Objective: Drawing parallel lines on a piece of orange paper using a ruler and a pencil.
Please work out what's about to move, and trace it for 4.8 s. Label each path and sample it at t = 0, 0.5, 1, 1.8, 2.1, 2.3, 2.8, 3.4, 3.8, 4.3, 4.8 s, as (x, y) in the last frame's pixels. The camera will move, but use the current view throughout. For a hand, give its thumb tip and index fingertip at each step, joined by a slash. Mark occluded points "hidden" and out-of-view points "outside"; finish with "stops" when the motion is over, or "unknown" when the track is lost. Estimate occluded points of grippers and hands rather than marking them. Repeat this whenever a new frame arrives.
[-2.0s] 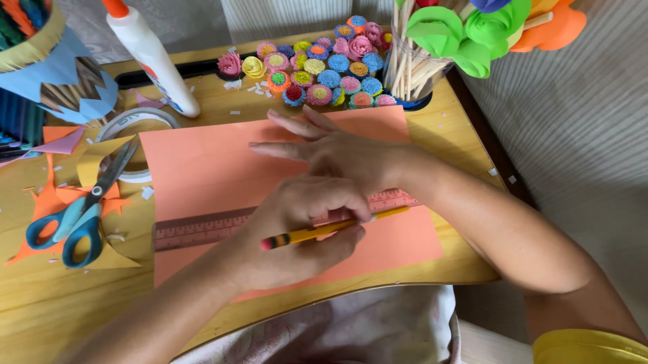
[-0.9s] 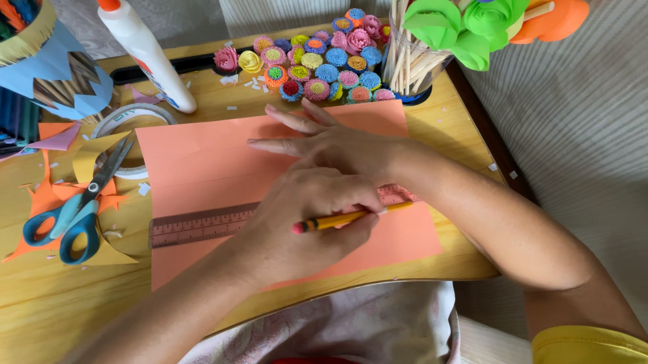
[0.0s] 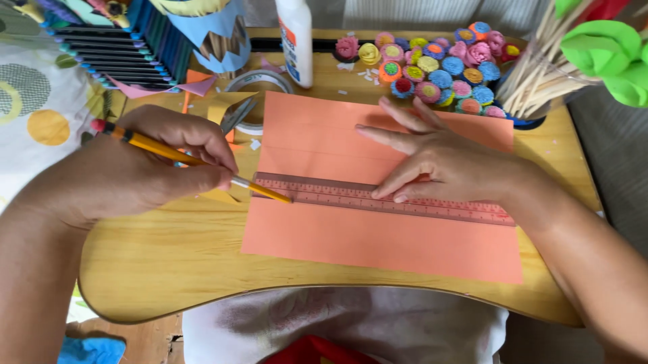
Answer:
yellow pencil: (197, 165) (147, 156) (135, 147) (285, 128) (289, 140) (310, 158) (316, 173) (207, 75) (237, 75) (235, 72) (233, 83)
transparent ruler: (383, 199) (383, 199) (383, 199) (386, 202) (386, 202) (387, 203) (394, 199) (379, 178) (379, 178) (374, 196) (377, 214)
orange paper sheet: (385, 186) (385, 186) (385, 186) (385, 186) (385, 186) (385, 186) (397, 179) (386, 154) (376, 162) (369, 160) (369, 160)
left hand: (225, 175)/(234, 180) (178, 167)/(192, 169) (179, 164)/(184, 162) (289, 131)/(297, 136) (318, 184)/(301, 159) (327, 213)/(314, 180) (326, 212)/(325, 191) (258, 107)/(252, 77) (254, 110)/(269, 94) (245, 116)/(270, 91) (265, 119)/(264, 108)
right hand: (398, 196)/(383, 200) (396, 195)/(377, 198) (397, 194)/(377, 199) (376, 243)/(375, 201) (403, 158)/(407, 106) (410, 155)/(413, 95) (431, 112)/(424, 91) (443, 93)/(444, 94) (417, 130)/(418, 118) (356, 238)/(349, 207) (384, 246)/(348, 222)

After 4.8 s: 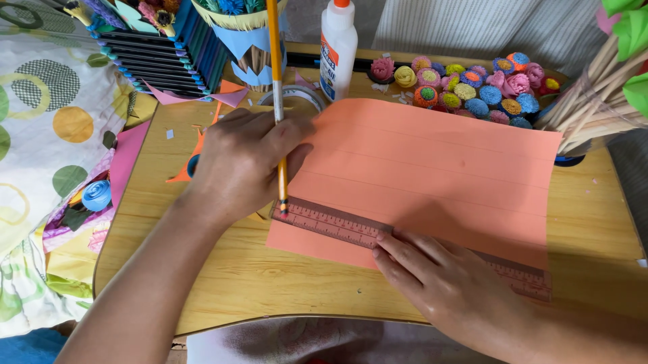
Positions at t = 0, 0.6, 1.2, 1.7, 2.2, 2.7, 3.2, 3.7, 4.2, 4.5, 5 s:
yellow pencil: (278, 103) (270, 131) (273, 143) (263, 145) (265, 145) (272, 141) (278, 153) (271, 160) stops
left hand: (306, 141)/(306, 130) (273, 167)/(269, 161) (275, 174)/(271, 171) (261, 186)/(267, 172) (267, 185)/(276, 171) (243, 178)/(274, 170) (254, 183)/(278, 186) (257, 192)/(271, 193) (249, 193)/(272, 193) (257, 195)/(273, 197) (271, 192)/(282, 194)
right hand: (413, 279)/(378, 251) (420, 286)/(374, 256) (392, 311)/(376, 256) (391, 311)/(375, 256) (393, 309)/(376, 255) (394, 310)/(378, 260) (387, 330)/(369, 257) (386, 335)/(372, 259) (384, 336)/(370, 255) stops

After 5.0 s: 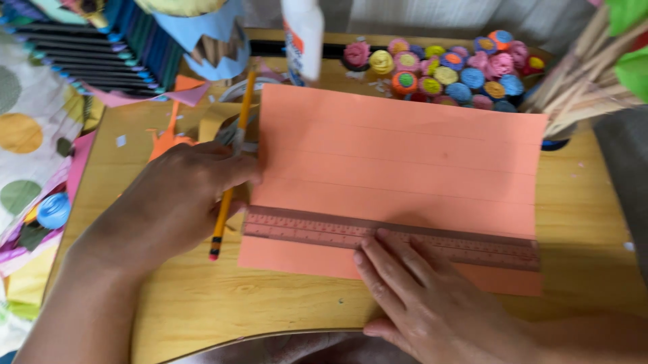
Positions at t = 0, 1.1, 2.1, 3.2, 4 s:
yellow pencil: (234, 162) (219, 166) (230, 167) (196, 175) (495, 271)
left hand: (238, 193)/(250, 195) (229, 207)/(247, 183) (240, 199)/(263, 184) (216, 161)/(262, 131) (523, 280)/(527, 286)
right hand: (364, 334)/(357, 258) (353, 331)/(362, 257) (362, 335)/(361, 260) (411, 216)/(379, 231) (419, 216)/(417, 234)

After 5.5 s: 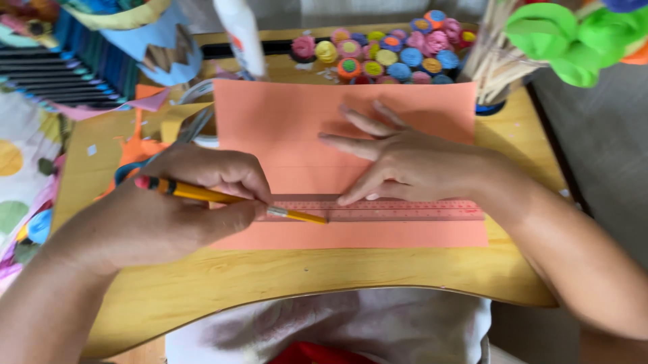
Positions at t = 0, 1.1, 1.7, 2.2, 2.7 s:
yellow pencil: (235, 201) (82, 193) (161, 187) (181, 191) (181, 191)
left hand: (259, 207)/(261, 215) (109, 201)/(129, 199) (124, 246)/(164, 190) (161, 199)/(153, 190) (147, 190)/(139, 166)
right hand: (369, 192)/(343, 206) (369, 194)/(343, 206) (346, 229)/(341, 210) (355, 224)/(350, 193) (357, 225)/(349, 193)

